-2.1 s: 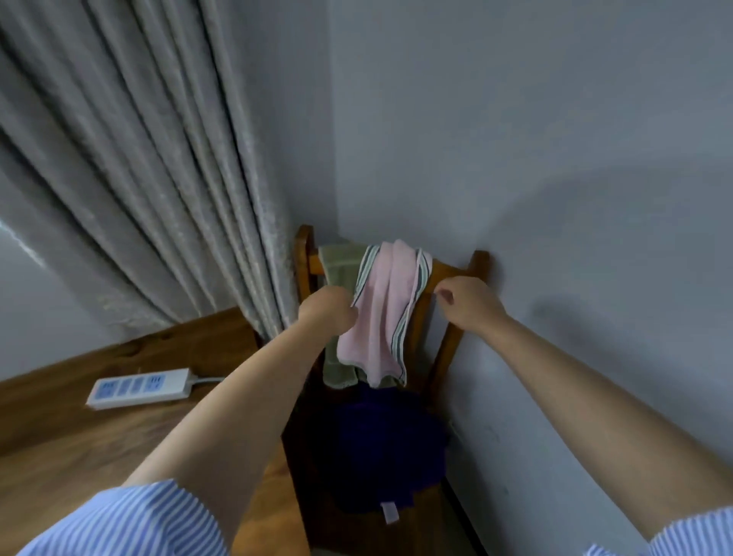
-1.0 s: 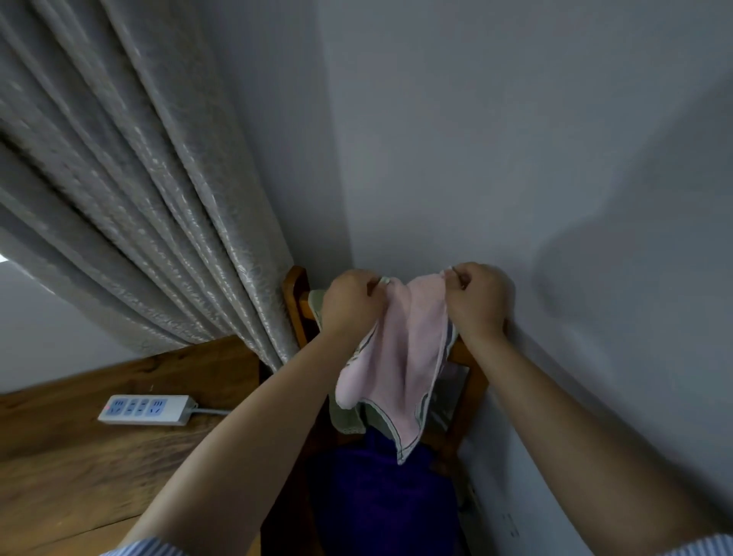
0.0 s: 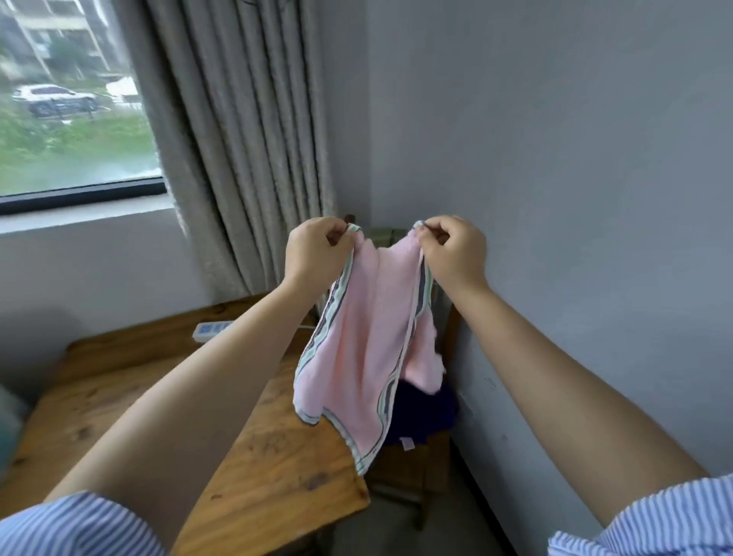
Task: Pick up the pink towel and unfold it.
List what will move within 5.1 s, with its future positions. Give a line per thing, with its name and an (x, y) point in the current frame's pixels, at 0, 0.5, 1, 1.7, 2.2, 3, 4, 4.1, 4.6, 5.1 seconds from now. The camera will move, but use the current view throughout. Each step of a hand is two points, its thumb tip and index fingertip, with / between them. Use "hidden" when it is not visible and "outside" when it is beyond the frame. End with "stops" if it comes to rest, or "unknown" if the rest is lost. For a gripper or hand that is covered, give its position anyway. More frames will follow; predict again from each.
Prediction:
pink towel with striped edges: (369, 338) (298, 444) (88, 423) (57, 396) (117, 448) (137, 466) (113, 507) (110, 504) (118, 513) (95, 512)
left hand: (349, 227)/(346, 238) (226, 344)/(225, 355) outside/(3, 339) outside outside (54, 490)/(52, 503) outside outside (24, 484)/(40, 485) outside
right hand: (422, 224)/(419, 232) (311, 334)/(311, 338) (102, 300)/(114, 303) (94, 385)/(105, 389) (189, 464)/(186, 469) (165, 416)/(174, 411) (176, 450)/(185, 440) (177, 454)/(178, 427) (165, 467)/(161, 454) (128, 457)/(141, 454)

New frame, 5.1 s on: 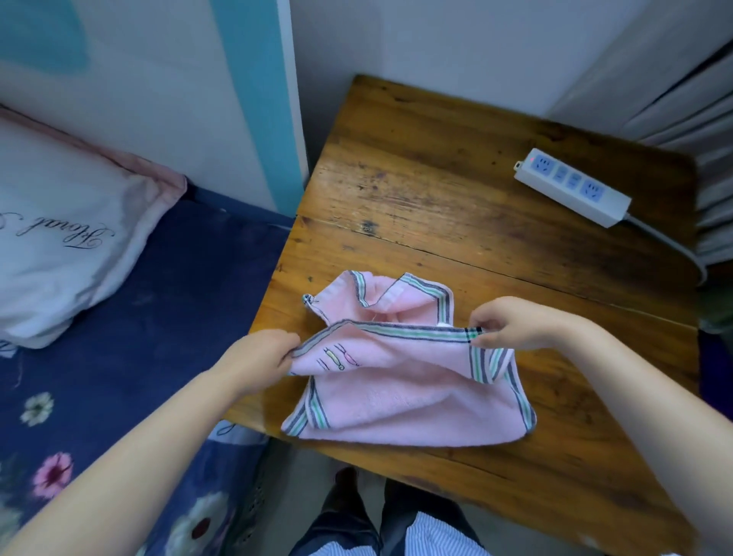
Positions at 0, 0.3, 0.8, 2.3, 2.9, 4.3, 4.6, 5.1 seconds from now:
pink towel with striped edges: (403, 369) (408, 369) (413, 372) (506, 275) (611, 191) (571, 86) (494, 218) (429, 322)
left hand: (294, 348)/(291, 357) (289, 345)/(300, 330) (315, 292)/(319, 287) (357, 189)/(359, 198) outside outside (333, 211)/(331, 208) (291, 371)/(307, 370)
right hand: (465, 344)/(475, 346) (442, 278)/(440, 284) (424, 295)/(417, 300) (707, 212)/(693, 196) outside outside (650, 304)/(664, 315) (528, 456)/(508, 437)

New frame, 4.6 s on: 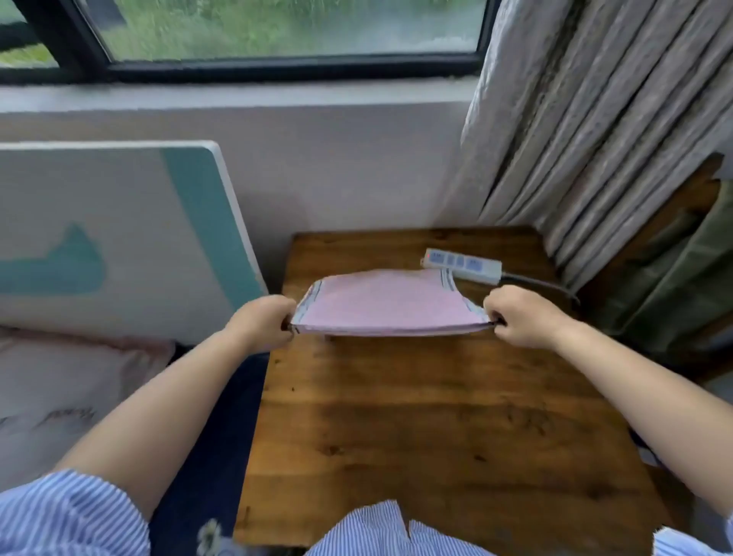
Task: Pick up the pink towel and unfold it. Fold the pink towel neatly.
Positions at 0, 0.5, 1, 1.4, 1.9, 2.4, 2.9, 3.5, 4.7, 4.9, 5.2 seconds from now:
pink towel with striped edges: (389, 303) (388, 390) (388, 402) (392, 400) (400, 402) (396, 395) (392, 399) (399, 394) (392, 396) stops
left hand: (289, 329)/(286, 327) (289, 469)/(303, 465) (301, 485)/(298, 493) (339, 400)/(340, 396) (375, 350)/(361, 348) (357, 344)/(347, 333) (316, 337)/(326, 353) (348, 352)/(349, 352) (301, 325)/(301, 318) (314, 317)/(307, 314) (326, 320)/(326, 324)
right hand: (496, 325)/(498, 328) (494, 471)/(478, 464) (477, 479)/(480, 486) (459, 331)/(463, 340) (468, 313)/(471, 321) (449, 318)/(449, 313) (385, 337)/(386, 334) (400, 326)/(393, 326) (400, 327)/(390, 324) (411, 329)/(402, 325) (436, 315)/(427, 306)

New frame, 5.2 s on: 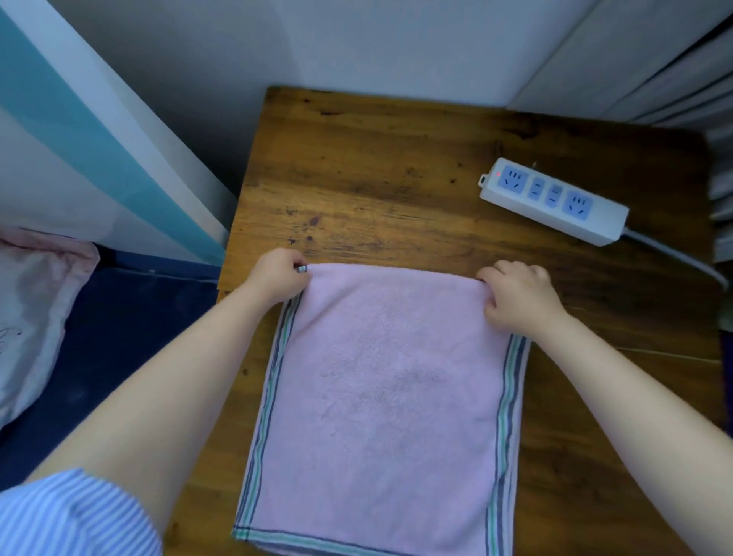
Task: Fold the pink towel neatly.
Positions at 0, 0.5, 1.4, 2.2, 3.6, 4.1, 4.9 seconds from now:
pink towel with striped edges: (392, 407) (391, 378) (392, 380) (390, 388) (389, 408) (392, 394) (390, 395)
left hand: (306, 271)/(307, 272) (288, 243)/(291, 242) (324, 327)/(299, 293) (305, 500)/(285, 467) (311, 419)/(281, 437) (301, 264)/(306, 234) (262, 291)/(262, 291)
right hand: (486, 292)/(473, 268) (520, 266)/(510, 264) (496, 380)/(497, 332) (518, 511)/(516, 517) (482, 451)/(484, 455) (503, 290)/(491, 245) (538, 318)/(529, 318)

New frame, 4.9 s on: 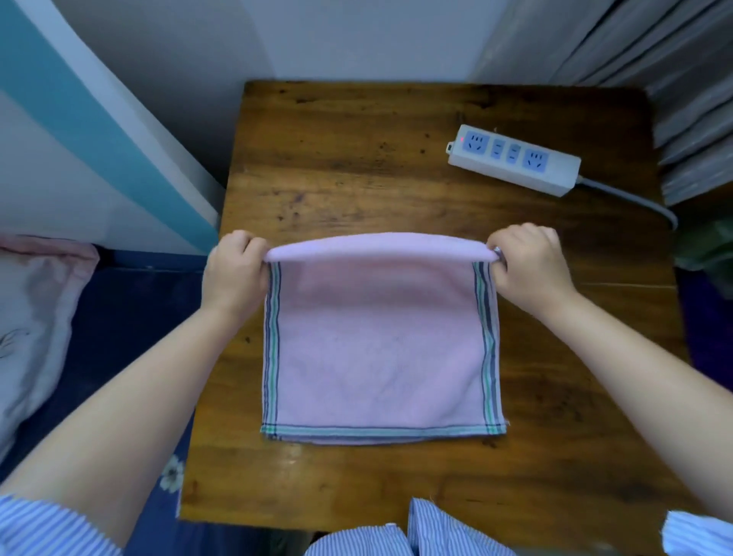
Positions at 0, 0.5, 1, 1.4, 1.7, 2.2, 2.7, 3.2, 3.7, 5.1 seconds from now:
pink towel with striped edges: (381, 338) (378, 383) (385, 387) (386, 385) (384, 390) (384, 390) (384, 390) (384, 390) (380, 388) (312, 376)
left hand: (256, 255)/(257, 258) (247, 413)/(251, 411) (223, 468)/(243, 466) (269, 454)/(278, 443) (335, 398)/(331, 388) (349, 367)/(338, 340) (317, 356)/(301, 320) (385, 429)/(364, 376) (402, 387)/(386, 340) (275, 405)/(261, 385)
right hand: (505, 256)/(497, 256) (519, 414)/(518, 416) (519, 450)/(515, 453) (517, 472)/(511, 469) (429, 408)/(426, 382) (387, 356)/(392, 335) (434, 360)/(445, 323) (430, 421)/(442, 379) (467, 421)/(504, 396) (337, 442)/(321, 387)

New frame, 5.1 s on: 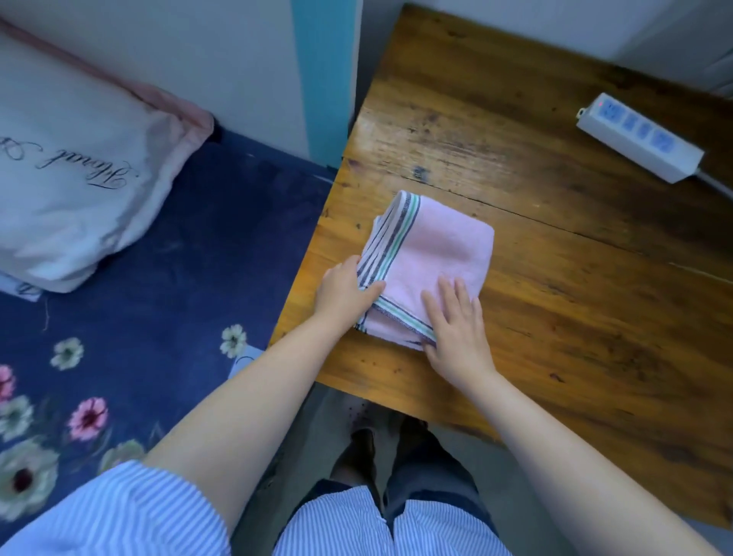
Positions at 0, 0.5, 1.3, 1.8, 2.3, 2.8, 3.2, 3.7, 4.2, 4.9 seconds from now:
pink towel with striped edges: (424, 266) (433, 278) (424, 287) (421, 286) (421, 281) (421, 281) (421, 281) (421, 281) (421, 281) (424, 274)
left hand: (384, 282)/(366, 267) (382, 298)/(372, 301) (378, 311)/(366, 313) (354, 309)/(351, 320) (360, 342)/(371, 305) (364, 298)/(372, 272) (412, 241)/(413, 210) (401, 250)/(391, 215) (397, 345)/(393, 322) (390, 344)/(403, 311)
right hand: (426, 334)/(426, 281) (448, 355)/(440, 305) (420, 232)/(380, 218) (395, 224)/(379, 215) (413, 244)/(410, 220) (423, 275)/(414, 241) (426, 308)/(438, 280) (424, 300)/(435, 276) (449, 370)/(434, 340) (474, 317)/(455, 310)

